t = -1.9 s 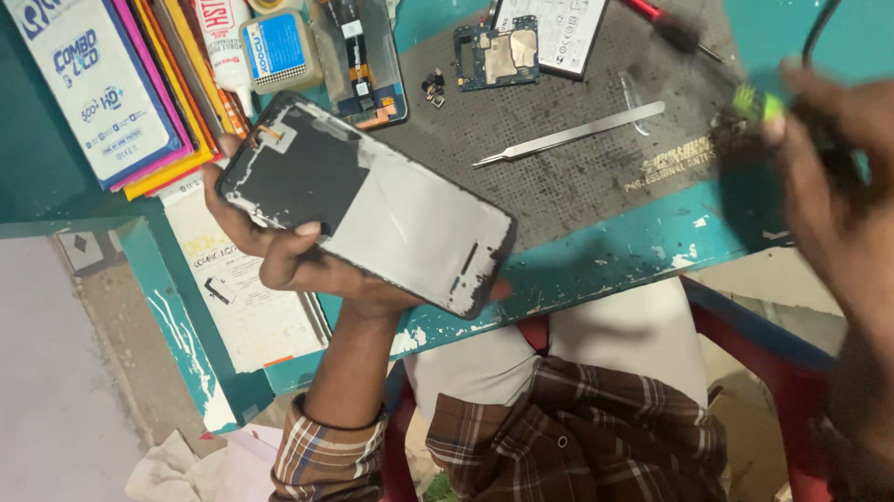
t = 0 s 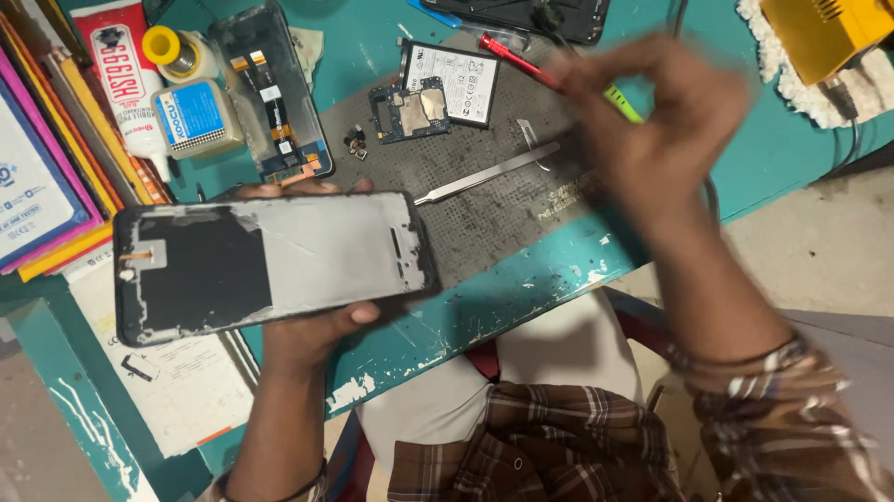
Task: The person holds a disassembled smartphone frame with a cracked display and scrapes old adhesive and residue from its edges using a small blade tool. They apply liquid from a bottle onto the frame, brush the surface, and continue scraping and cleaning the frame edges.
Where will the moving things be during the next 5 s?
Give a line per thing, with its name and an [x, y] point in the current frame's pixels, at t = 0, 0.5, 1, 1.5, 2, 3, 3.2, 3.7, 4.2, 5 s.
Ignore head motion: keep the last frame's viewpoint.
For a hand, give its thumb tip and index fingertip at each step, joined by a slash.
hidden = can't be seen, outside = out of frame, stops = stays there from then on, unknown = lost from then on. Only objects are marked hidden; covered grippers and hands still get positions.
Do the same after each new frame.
smartphone frame: [271, 265] [245, 268] [268, 271] [273, 263] [277, 261] [285, 265] [286, 267] [284, 270] [283, 271] [271, 273]
black plastic bottle: hidden hidden [634, 24] [544, 159] [555, 163] [543, 144] [540, 138] [527, 125] [531, 126] [509, 114]
left hand: [374, 316]/[283, 196] [358, 307]/[247, 202] [378, 304]/[268, 197] [388, 284]/[270, 191] [391, 285]/[279, 189] [390, 305]/[305, 196] [392, 311]/[303, 196] [385, 317]/[316, 193] [383, 323]/[309, 201] [381, 329]/[287, 207]

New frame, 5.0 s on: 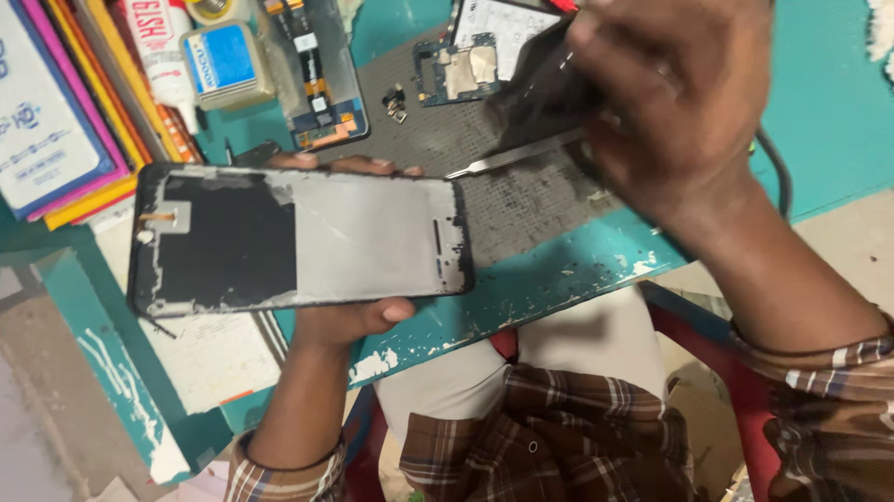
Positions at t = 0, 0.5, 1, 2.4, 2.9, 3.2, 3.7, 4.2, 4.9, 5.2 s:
smartphone frame: [300, 238] [393, 272] [426, 250] [420, 261] [397, 276] [379, 285] [375, 300] [371, 307] [366, 306] [365, 300]
silver metal tweezers: [520, 153] [520, 153] [520, 153] [568, 183] [591, 215] [586, 220] [589, 237] [585, 236] [592, 238] [584, 215]
left hand: [411, 306]/[318, 169] [487, 295]/[396, 191] [499, 270]/[420, 179] [502, 268]/[439, 191] [490, 287]/[406, 186] [484, 293]/[394, 189] [488, 288]/[404, 194] [487, 295]/[405, 199] [480, 301]/[397, 206] [479, 295]/[398, 201]

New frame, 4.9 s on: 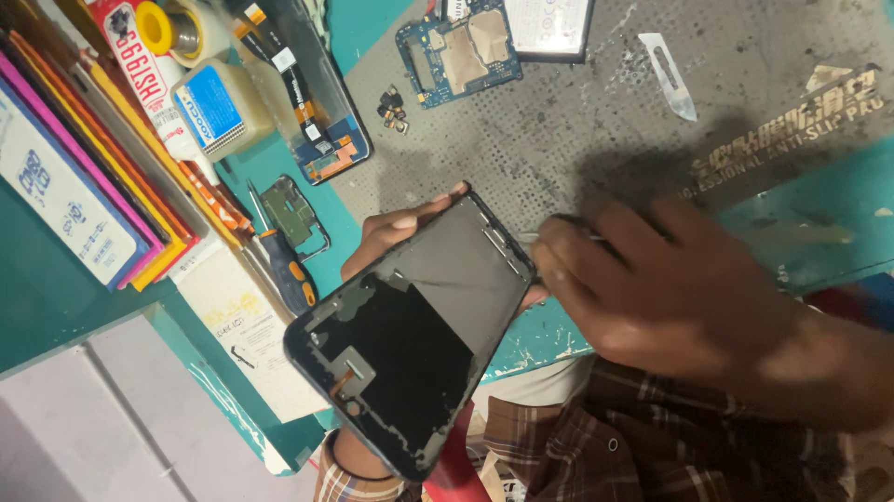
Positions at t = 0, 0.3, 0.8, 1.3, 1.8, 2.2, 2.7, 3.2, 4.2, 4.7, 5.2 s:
smartphone frame: [411, 328] [407, 323] [410, 322] [412, 324] [416, 331] [412, 334] [402, 338] [405, 338] [403, 341] stops
silver metal tweezers: [680, 234] [665, 206] [685, 227] [667, 182] [622, 196] [642, 150] [620, 119] [623, 111] [621, 119] [615, 128] [629, 126]
left hand: [542, 303]/[428, 215] [541, 296]/[425, 213] [539, 296]/[441, 204] [540, 301]/[432, 212] [552, 302]/[456, 203] [550, 307]/[436, 213] [549, 311]/[406, 225] [552, 295]/[402, 221] [554, 303]/[401, 241] [548, 304]/[409, 242] [553, 301]/[415, 244]
right hand: [565, 280]/[560, 238] [559, 284]/[544, 217] [574, 279]/[561, 238] [605, 222]/[549, 173] [600, 246]/[553, 171] [574, 217]/[526, 169] [542, 200]/[497, 182] [542, 222]/[499, 172] [540, 217]/[498, 180] [531, 213]/[495, 183] [545, 221]/[501, 182]

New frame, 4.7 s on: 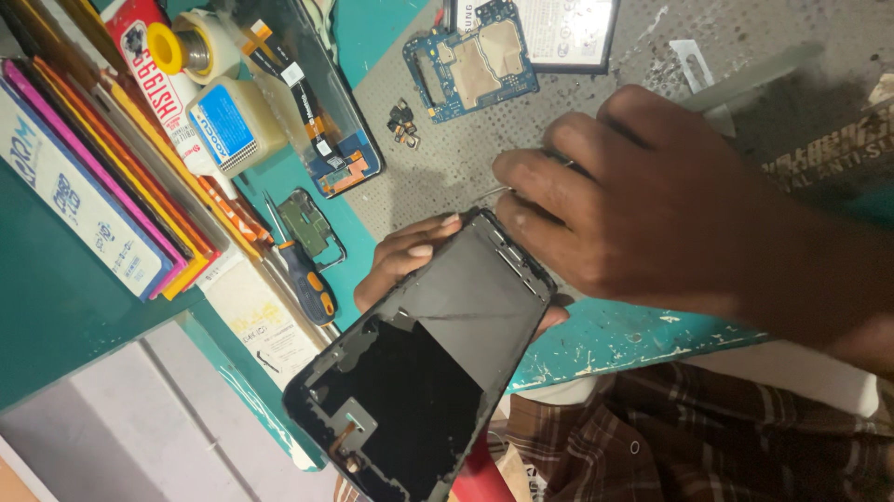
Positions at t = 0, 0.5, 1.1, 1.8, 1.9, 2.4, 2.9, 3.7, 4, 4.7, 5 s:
smartphone frame: [422, 356] [426, 359] [434, 359] [436, 349] [437, 346] [430, 344] stops
silver metal tweezers: [645, 132] [662, 130] [670, 136] [686, 147] [697, 152] [699, 180] [721, 214] [723, 239] [726, 237] [679, 148] [659, 144]
left hand: [571, 315]/[426, 255] [576, 313]/[431, 257] [575, 313]/[434, 252] [573, 310]/[438, 248] [574, 308]/[437, 246] [567, 307]/[434, 245] [563, 308]/[433, 237] [563, 307]/[432, 236] [561, 309]/[434, 238] [567, 305]/[436, 241] [564, 309]/[433, 233]
right hand: [553, 220]/[515, 189] [568, 228]/[521, 188] [573, 234]/[532, 193] [575, 227]/[539, 203] [582, 234]/[541, 211] [588, 261]/[552, 213] [600, 267]/[566, 227] [606, 279]/[581, 242] [606, 287]/[586, 252] [564, 220]/[529, 186] [558, 208]/[525, 175]

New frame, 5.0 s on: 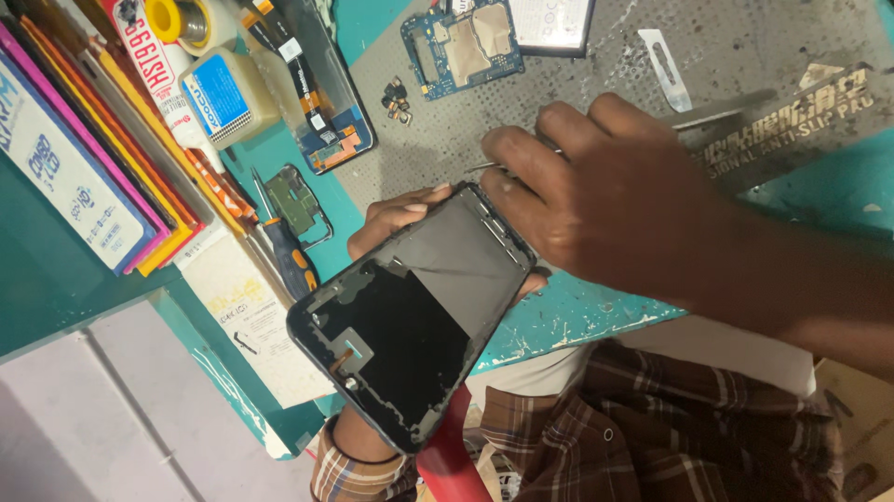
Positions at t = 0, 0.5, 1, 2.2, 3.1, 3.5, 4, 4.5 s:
silver metal tweezers: [626, 137] [627, 136] [614, 141] [625, 139] [626, 139] [626, 139] [631, 135] [645, 158]
right hand: [535, 196]/[504, 164] [526, 194]/[500, 164] [518, 197]/[493, 170] [520, 190]/[501, 162] [522, 183]/[502, 159] [525, 186]/[502, 162] [528, 191]/[503, 164] [542, 208]/[513, 180]

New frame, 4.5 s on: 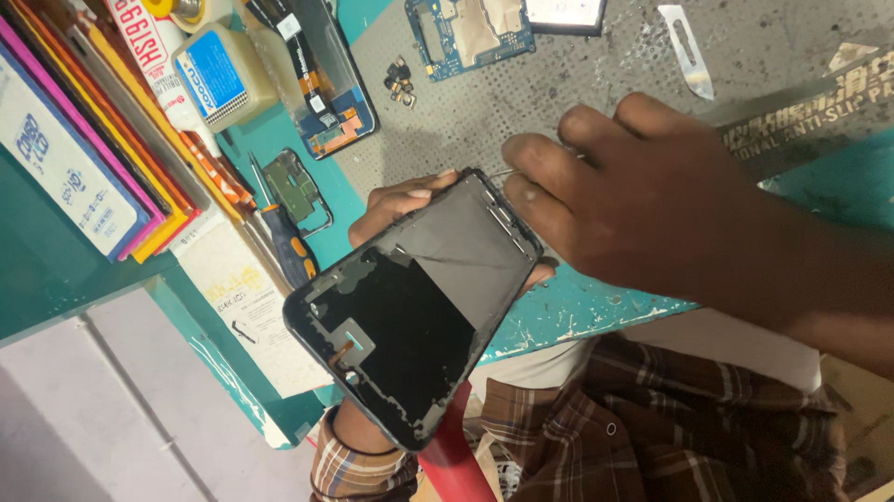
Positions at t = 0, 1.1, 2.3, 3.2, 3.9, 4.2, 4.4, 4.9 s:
silver metal tweezers: [657, 146] [651, 129] [645, 122] [665, 159] [665, 168] [687, 182] [695, 180] [703, 195]
left hand: [549, 280]/[422, 206] [549, 281]/[423, 208] [550, 284]/[422, 205] [554, 277]/[424, 206] [516, 262]/[425, 201] [526, 257]/[427, 198] [551, 268]/[428, 197] [547, 275]/[426, 203]
right hand: [548, 197]/[519, 169] [528, 194]/[532, 167] [535, 193]/[538, 162] [573, 212]/[529, 183] [569, 226]/[545, 194] [583, 252]/[568, 209] [585, 258]/[563, 201] [607, 281]/[573, 220]

